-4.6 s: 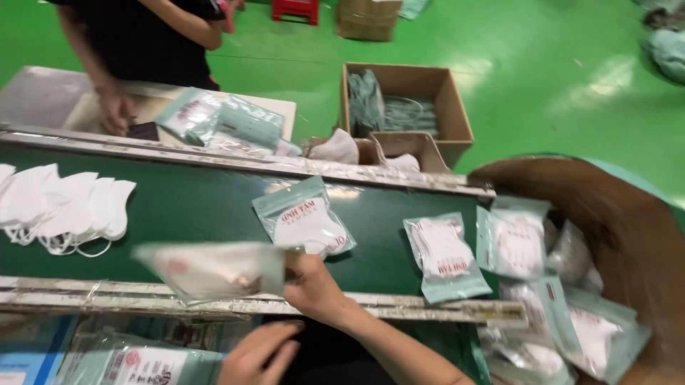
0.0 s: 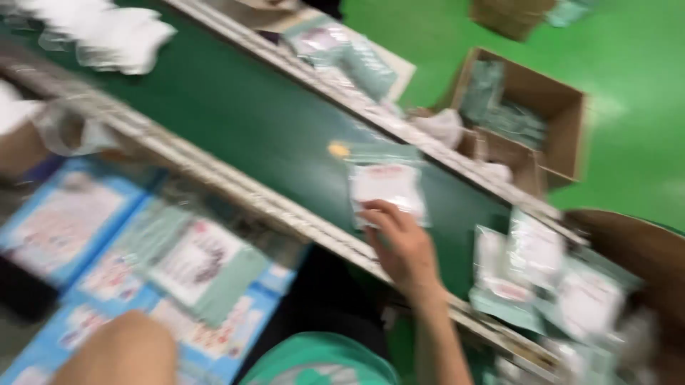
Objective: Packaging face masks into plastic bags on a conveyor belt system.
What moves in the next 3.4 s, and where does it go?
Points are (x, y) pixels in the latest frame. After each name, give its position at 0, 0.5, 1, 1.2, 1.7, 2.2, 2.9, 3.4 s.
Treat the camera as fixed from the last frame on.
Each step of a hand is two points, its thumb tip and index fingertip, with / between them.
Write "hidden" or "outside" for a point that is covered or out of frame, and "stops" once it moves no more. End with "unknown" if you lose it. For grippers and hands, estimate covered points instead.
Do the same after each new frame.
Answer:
green plastic bag of masks: (386, 189) (478, 210) stops
stack of white face masks: (137, 41) (137, 41) (137, 41) (208, 58) (244, 128) (350, 163) (336, 160) (320, 151)
right hand: (385, 227)/(380, 212) (353, 215)/(347, 202) (270, 131)/(225, 94) (234, 105)/(184, 76) (303, 161)/(289, 128) (345, 192)/(378, 126) (340, 200)/(382, 128) (373, 166)/(374, 144)

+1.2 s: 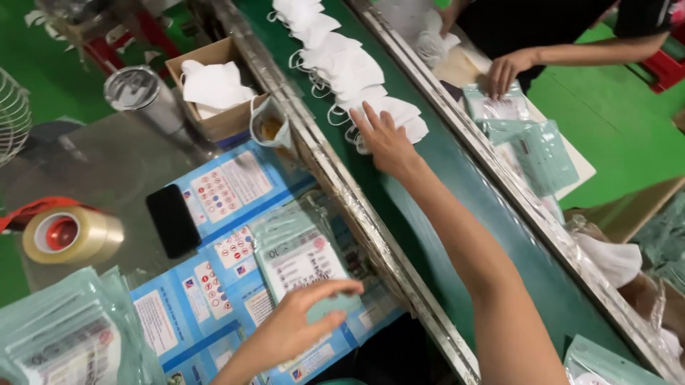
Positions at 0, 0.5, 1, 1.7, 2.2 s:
stack of white face masks: (392, 121) (425, 245) (481, 301) (485, 306) (499, 277)
left hand: (344, 314)/(357, 289) (402, 226)/(412, 213) (456, 327)/(469, 244) (458, 330)/(467, 250) (463, 301)/(469, 255)
right hand: (383, 150)/(354, 111) (435, 258)/(439, 224) (463, 309)/(539, 263) (451, 311)/(549, 277) (506, 293)/(517, 269)

